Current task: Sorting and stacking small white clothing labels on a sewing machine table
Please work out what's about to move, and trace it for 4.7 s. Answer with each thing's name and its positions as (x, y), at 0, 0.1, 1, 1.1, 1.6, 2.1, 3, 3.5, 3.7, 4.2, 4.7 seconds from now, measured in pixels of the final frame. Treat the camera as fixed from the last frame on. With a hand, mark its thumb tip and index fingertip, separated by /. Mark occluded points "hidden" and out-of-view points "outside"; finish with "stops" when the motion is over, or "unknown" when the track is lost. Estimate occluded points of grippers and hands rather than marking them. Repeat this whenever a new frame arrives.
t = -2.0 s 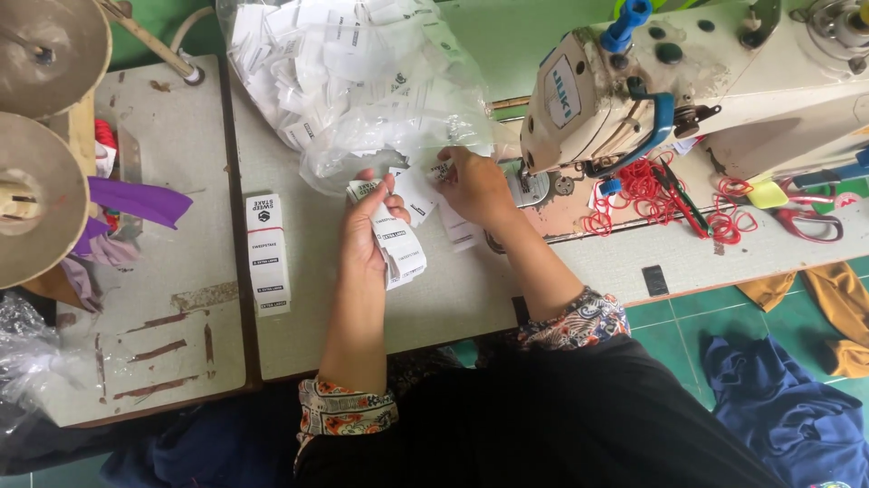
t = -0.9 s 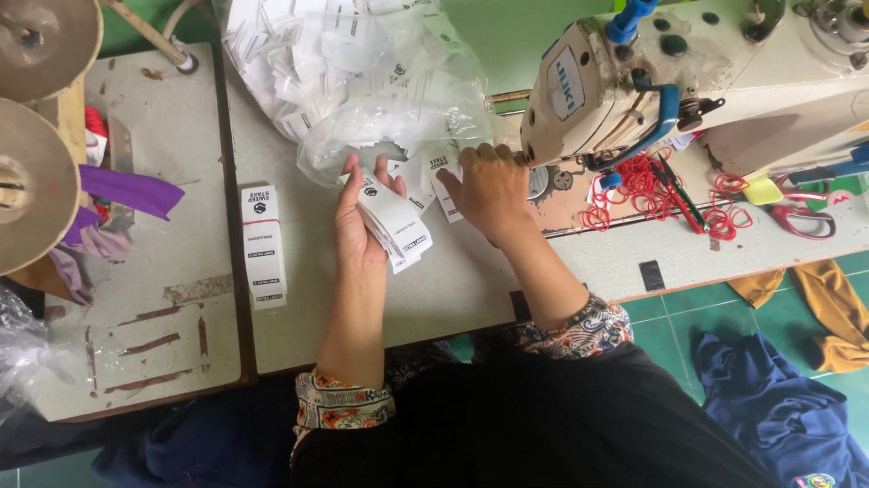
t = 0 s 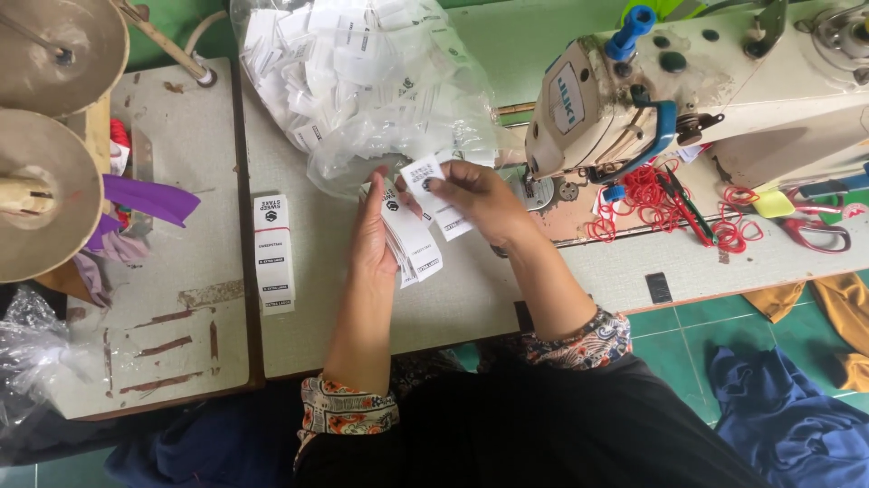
stack of white clothing labels: (410, 241) (415, 247) (381, 243) (382, 244) (394, 242) (403, 249) (385, 238) (388, 241) (392, 241) (406, 247) (407, 252)
white printed label: (437, 197) (414, 198) hidden hidden hidden hidden hidden hidden hidden hidden hidden
white printed label: hidden hidden (412, 196) (412, 197) (419, 200) (429, 187) hidden hidden hidden hidden hidden
white printed label: hidden hidden hidden hidden hidden hidden (428, 194) (424, 200) (424, 201) (433, 193) (405, 229)
left hand: (379, 176)/(385, 169) (371, 172)/(387, 165) (351, 182)/(348, 173) (353, 182)/(349, 173) (370, 182)/(367, 174) (408, 195)/(399, 180) (349, 178)/(354, 170) (364, 184)/(363, 172) (372, 185)/(369, 173) (411, 197)/(398, 183) (371, 169)/(415, 174)
right hand: (432, 184)/(425, 187) (409, 193)/(415, 172) (441, 199)/(408, 180) (437, 199)/(411, 184) (430, 182)/(416, 182) (428, 173)/(429, 169) (456, 198)/(422, 176) (436, 194)/(422, 186) (434, 192)/(424, 187) (425, 209)/(414, 181) (405, 211)/(382, 181)

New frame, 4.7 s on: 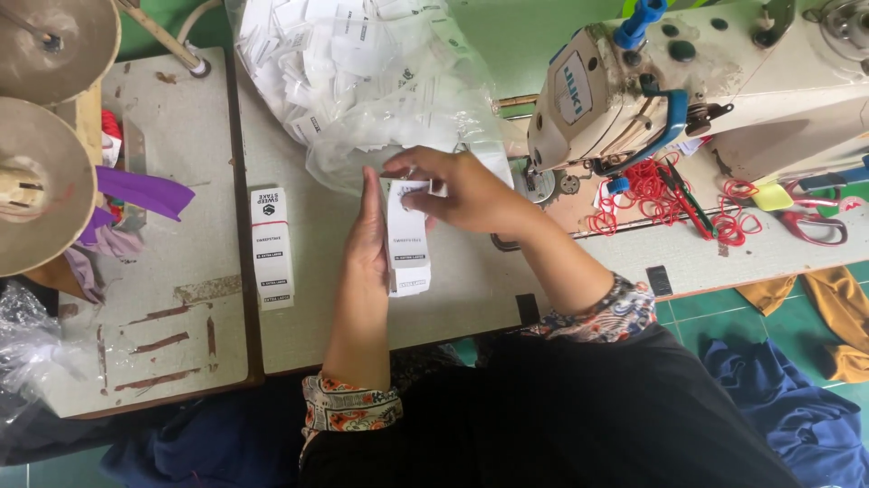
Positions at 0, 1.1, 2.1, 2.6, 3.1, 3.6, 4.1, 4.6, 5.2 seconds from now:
stack of white clothing labels: (409, 247) (392, 236) (408, 242) (388, 231) (388, 235) (415, 248) (388, 228) (388, 228) (404, 242)
white printed label: hidden (428, 198) (403, 218) hidden hidden hidden hidden hidden hidden
white printed label: hidden hidden hidden (445, 188) (448, 192) (414, 232) hidden hidden hidden
white printed label: hidden hidden hidden (425, 204) (425, 204) (427, 201) (430, 198) (435, 190) (401, 232)
left hand: (372, 162)/(416, 167) (371, 176)/(366, 166) (413, 192)/(416, 181) (347, 168)/(362, 169) (351, 171)/(365, 173) (373, 179)/(412, 176) (348, 171)/(353, 164) (344, 166)/(363, 163) (378, 177)/(396, 169)
right hand: (408, 204)/(385, 174) (442, 181)/(428, 181) (418, 171)/(395, 152) (465, 195)/(434, 172) (459, 177)/(448, 177) (399, 201)/(383, 198) (449, 203)/(451, 176) (468, 179)/(453, 180) (403, 182)/(384, 171)

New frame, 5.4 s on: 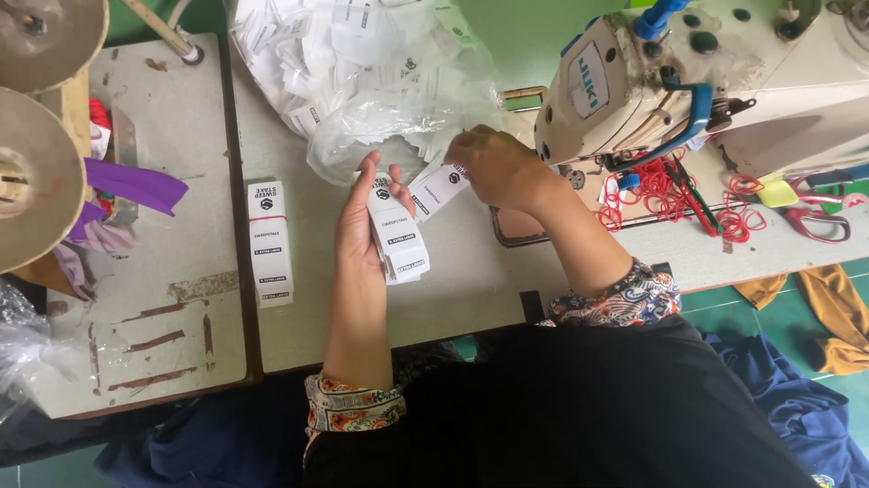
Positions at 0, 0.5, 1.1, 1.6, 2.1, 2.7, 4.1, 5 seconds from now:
stack of white clothing labels: (398, 229) (401, 230) (402, 232) (409, 235) (443, 259) (476, 262) (472, 266) (467, 260)
white printed label: (439, 187) (443, 190) (441, 193) (406, 215) hidden hidden hidden hidden
left hand: (373, 164)/(379, 156) (368, 163)/(387, 162) (373, 164)/(388, 163) (363, 166)/(401, 162) (469, 251)/(458, 188) (473, 274)/(461, 249) (467, 282)/(447, 272) (460, 277)/(446, 272)
right hand: (469, 169)/(448, 160) (470, 175)/(456, 164) (464, 165)/(453, 157) (436, 183)/(412, 192) (465, 234)/(426, 206) (506, 260)/(493, 247) (496, 273)/(482, 250) (484, 311)/(494, 231)

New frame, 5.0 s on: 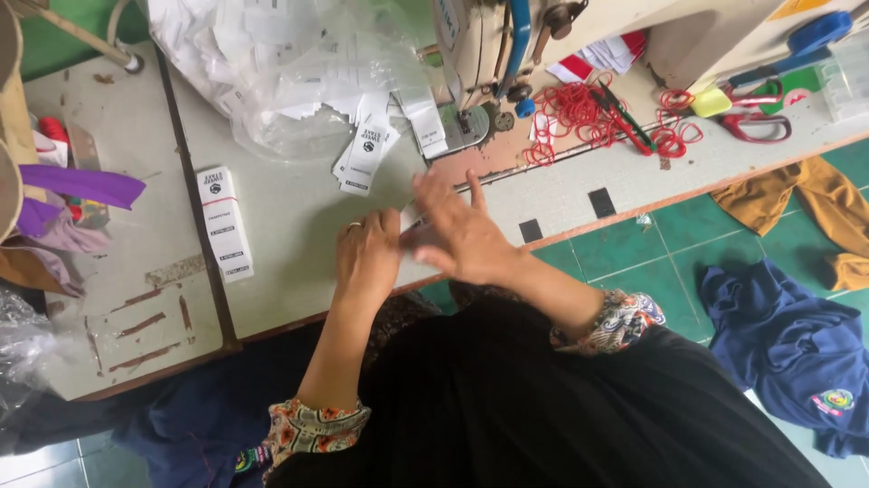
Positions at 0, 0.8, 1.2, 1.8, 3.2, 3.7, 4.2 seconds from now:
stack of white clothing labels: (407, 218) (409, 219) (413, 219) (403, 216) (390, 231) (380, 240) (377, 244)
red rubber band: hidden hidden hidden hidden hidden (407, 204) (398, 186)
left hand: (404, 235)/(387, 232) (409, 235)/(382, 231) (410, 235)/(390, 231) (402, 233)/(389, 226) (393, 220)/(395, 213) (369, 223)/(384, 203) (360, 223)/(378, 220)
right hand: (412, 259)/(413, 183) (425, 219)/(414, 203) (426, 217)/(416, 205) (432, 212)/(418, 177) (567, 136)/(566, 130) (397, 211)/(387, 208) (434, 185)/(400, 164)

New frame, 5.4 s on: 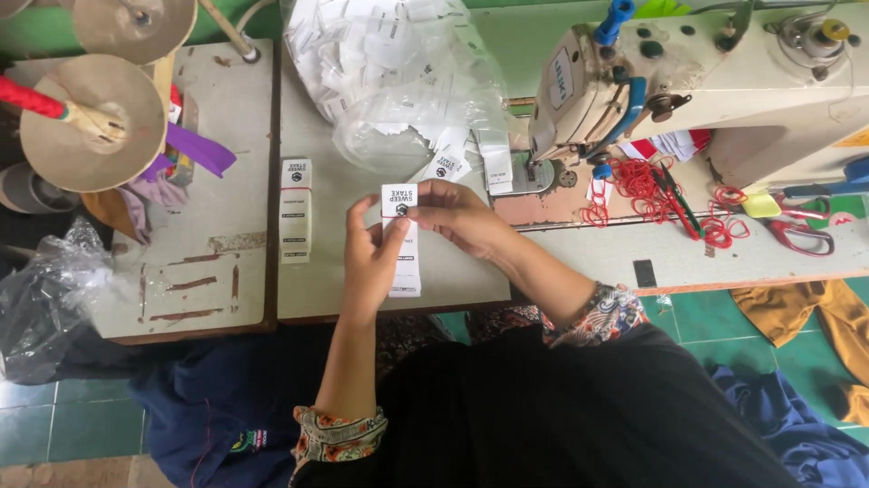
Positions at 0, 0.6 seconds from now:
stack of white clothing labels: (401, 240) (335, 211)
red rubber band: (398, 218) (337, 201)
left hand: (408, 219)/(383, 203) (356, 225)/(311, 208)
right hand: (408, 215)/(405, 200) (333, 181)/(336, 172)

